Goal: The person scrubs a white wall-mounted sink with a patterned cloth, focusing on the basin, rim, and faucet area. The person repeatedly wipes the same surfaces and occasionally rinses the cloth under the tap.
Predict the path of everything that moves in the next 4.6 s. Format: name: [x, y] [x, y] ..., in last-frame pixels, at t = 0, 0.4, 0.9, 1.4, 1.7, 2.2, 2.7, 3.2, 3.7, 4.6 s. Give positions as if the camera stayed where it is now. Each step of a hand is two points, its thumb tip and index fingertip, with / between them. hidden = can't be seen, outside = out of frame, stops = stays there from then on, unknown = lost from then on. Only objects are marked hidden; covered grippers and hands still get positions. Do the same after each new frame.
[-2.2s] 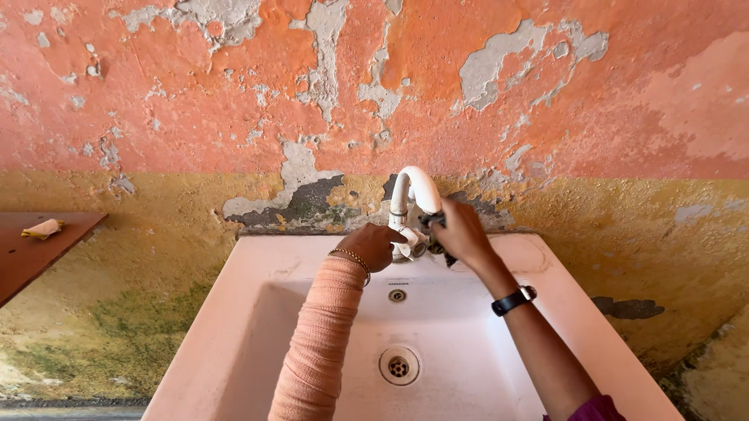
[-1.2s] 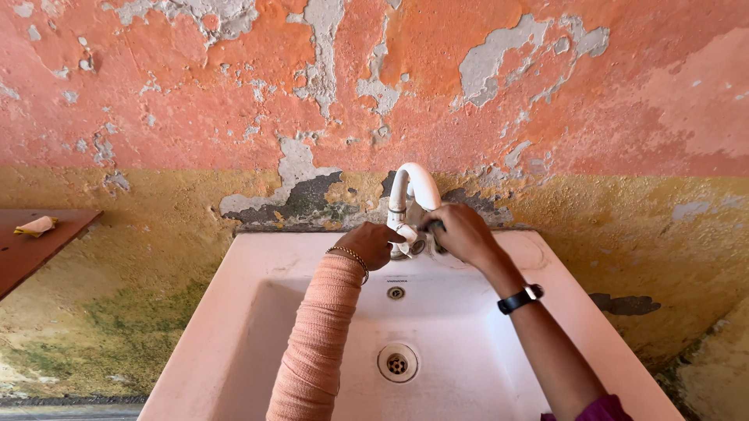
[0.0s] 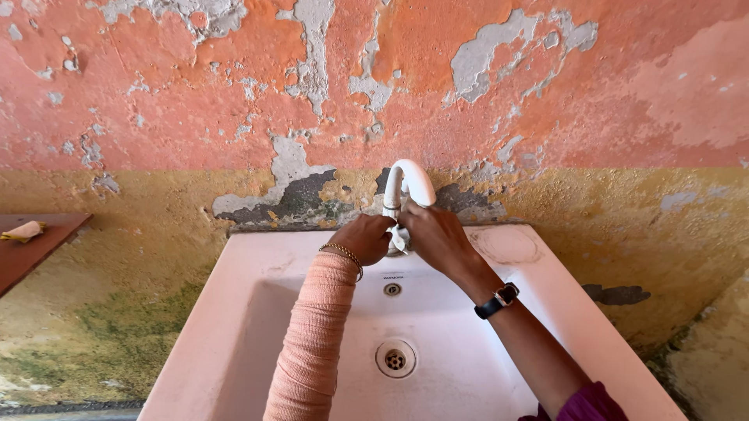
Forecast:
dark patterned cloth: [410, 226] [403, 232] [428, 247] [420, 272] [424, 273] [428, 305] [450, 265] [429, 271] [417, 236] hidden
left hand: [386, 234]/[392, 232] [368, 225]/[365, 236] [372, 215]/[367, 224] [374, 216]/[367, 215] [376, 217]/[368, 216] [382, 225]/[371, 221] [385, 232]/[376, 225] [384, 234]/[381, 230] [381, 233]/[387, 230] [359, 229]/[357, 228]
right hand: [417, 225]/[405, 225] [417, 229]/[404, 230] [393, 254]/[392, 248] [393, 276]/[393, 265] [398, 267]/[401, 261] [419, 287]/[418, 282] [429, 249]/[428, 247] [420, 238]/[416, 233] [413, 212]/[416, 201] [364, 280]/[358, 264]

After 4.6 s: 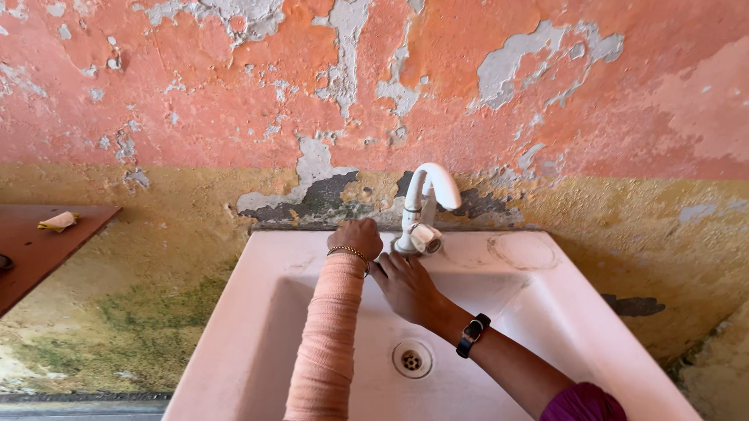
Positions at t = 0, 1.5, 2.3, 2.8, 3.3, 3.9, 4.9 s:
dark patterned cloth: hidden [452, 239] [464, 236] [531, 271] [540, 264] [529, 248] [529, 204]
left hand: [374, 232]/[371, 232] [364, 267]/[353, 264] [467, 234]/[460, 222] [527, 270]/[528, 258] [538, 269]/[548, 257] [549, 269]/[544, 263] [511, 216]/[519, 190]
right hand: [381, 281]/[376, 265] [457, 252]/[448, 238] [543, 262]/[539, 247] [559, 279]/[560, 287] [565, 283]/[564, 292] [563, 278]/[559, 288] [565, 277]/[563, 274]

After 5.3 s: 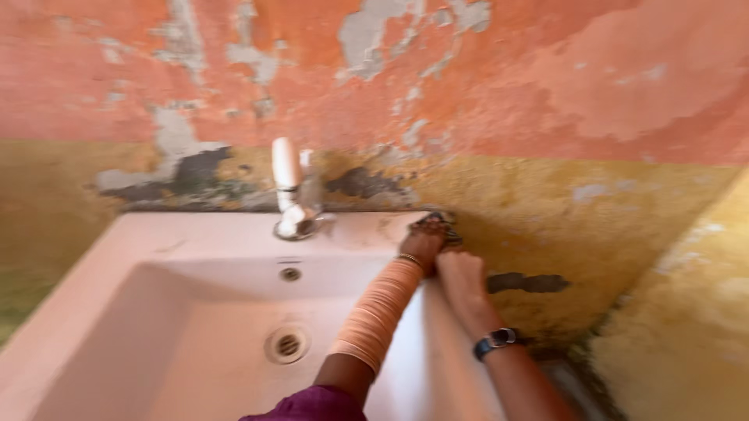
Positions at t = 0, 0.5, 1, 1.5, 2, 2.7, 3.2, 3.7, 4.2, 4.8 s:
dark patterned cloth: [437, 226] [428, 304] [410, 298] [386, 399] [364, 300] [313, 330] [300, 325] [316, 311] [329, 300] [320, 318]
left hand: [443, 249]/[443, 224] [409, 328]/[421, 313] [418, 316]/[413, 286] outside/[400, 412] [269, 322]/[268, 309] [249, 357]/[257, 341] [243, 379]/[246, 369] [241, 385]/[249, 366] [238, 380]/[242, 373] [238, 360]/[239, 363]
right hand: [451, 260]/[449, 268] [450, 267]/[452, 267] [453, 263]/[456, 265] [407, 270]/[412, 260] [371, 319]/[368, 299] [314, 354]/[304, 351] [306, 359]/[295, 358] [326, 319]/[314, 316] [335, 319]/[327, 320] [328, 323]/[314, 312]

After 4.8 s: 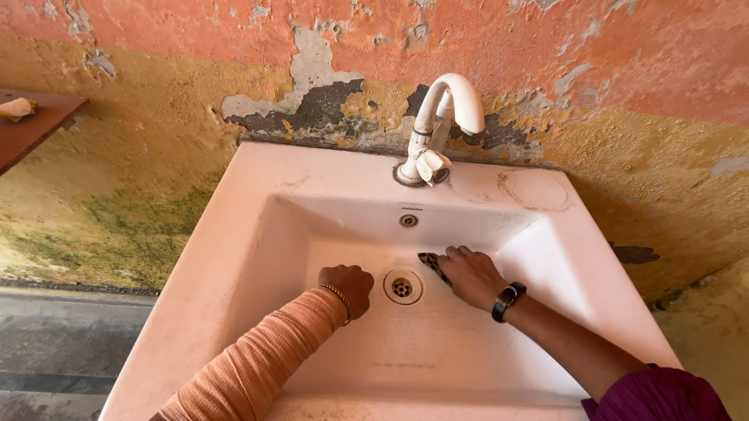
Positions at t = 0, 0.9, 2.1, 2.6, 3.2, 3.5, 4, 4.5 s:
dark patterned cloth: [433, 264] [383, 286] [452, 305] [425, 307] [404, 293] [409, 295] [346, 328] [326, 223]
left hand: [355, 295]/[353, 299] [357, 306]/[357, 301] [356, 301]/[355, 298] [416, 271]/[421, 259] [408, 261]/[398, 265] [410, 254]/[397, 266] [316, 213]/[305, 211] [305, 213]/[303, 212]
right hand: [444, 270]/[426, 257] [407, 299]/[396, 294] [458, 303]/[452, 299] [420, 274]/[411, 276] [410, 296]/[408, 273] [417, 282]/[415, 275] [356, 342]/[324, 330] [334, 231]/[326, 212]

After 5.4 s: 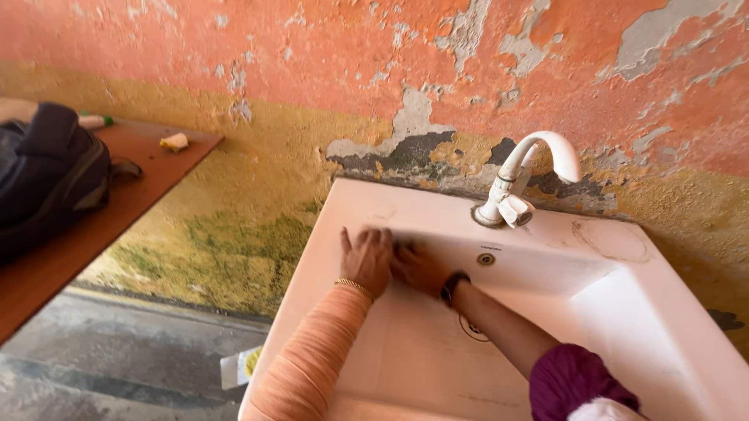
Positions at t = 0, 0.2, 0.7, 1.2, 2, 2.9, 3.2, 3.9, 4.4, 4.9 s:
dark patterned cloth: [404, 250] [418, 272] [478, 263] [525, 280] [528, 353] [497, 373] [501, 353] [422, 336] [396, 224] [399, 335]
left hand: [381, 256]/[385, 232] [382, 269]/[388, 258] [403, 320]/[395, 307] [395, 322]/[393, 302] [385, 322]/[391, 309] [428, 312]/[425, 294] [506, 346]/[503, 313] [435, 337]/[415, 347] [385, 236]/[383, 226] [399, 316]/[402, 309]
right hand: [405, 265]/[393, 252] [430, 294]/[414, 281] [483, 284]/[471, 275] [532, 286]/[526, 279] [547, 366]/[543, 365] [508, 369]/[497, 357] [508, 333]/[495, 319] [506, 320]/[499, 308] [505, 327]/[496, 313] [504, 338]/[495, 329]

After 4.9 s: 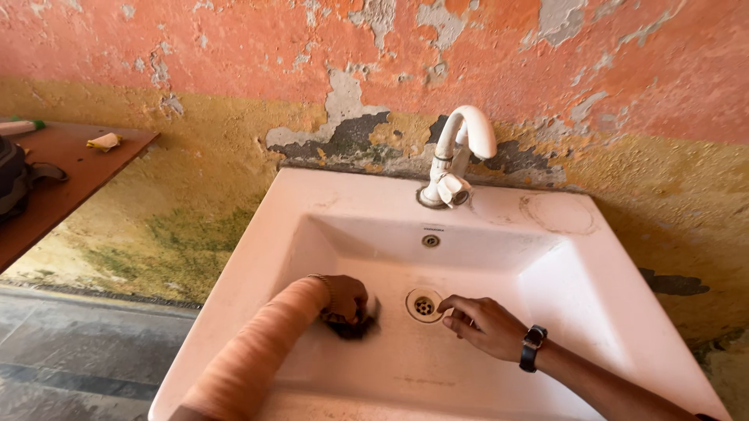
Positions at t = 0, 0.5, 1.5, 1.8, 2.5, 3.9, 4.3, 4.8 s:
dark patterned cloth: [351, 322] [278, 221] [317, 162] [388, 204] [277, 209] [393, 206] [289, 189] [268, 259]
left hand: [350, 303]/[355, 296] [303, 229]/[305, 215] [296, 172]/[294, 160] [405, 212]/[409, 197] [276, 223]/[279, 213] [382, 221]/[397, 203] [287, 206]/[293, 187] [252, 287]/[275, 261]
right hand: [445, 321]/[440, 312] [441, 327]/[439, 317] [445, 349]/[440, 338] [446, 347]/[439, 338] [445, 335]/[439, 327] [447, 329]/[441, 289] [471, 309]/[465, 275] [465, 319]/[457, 288]

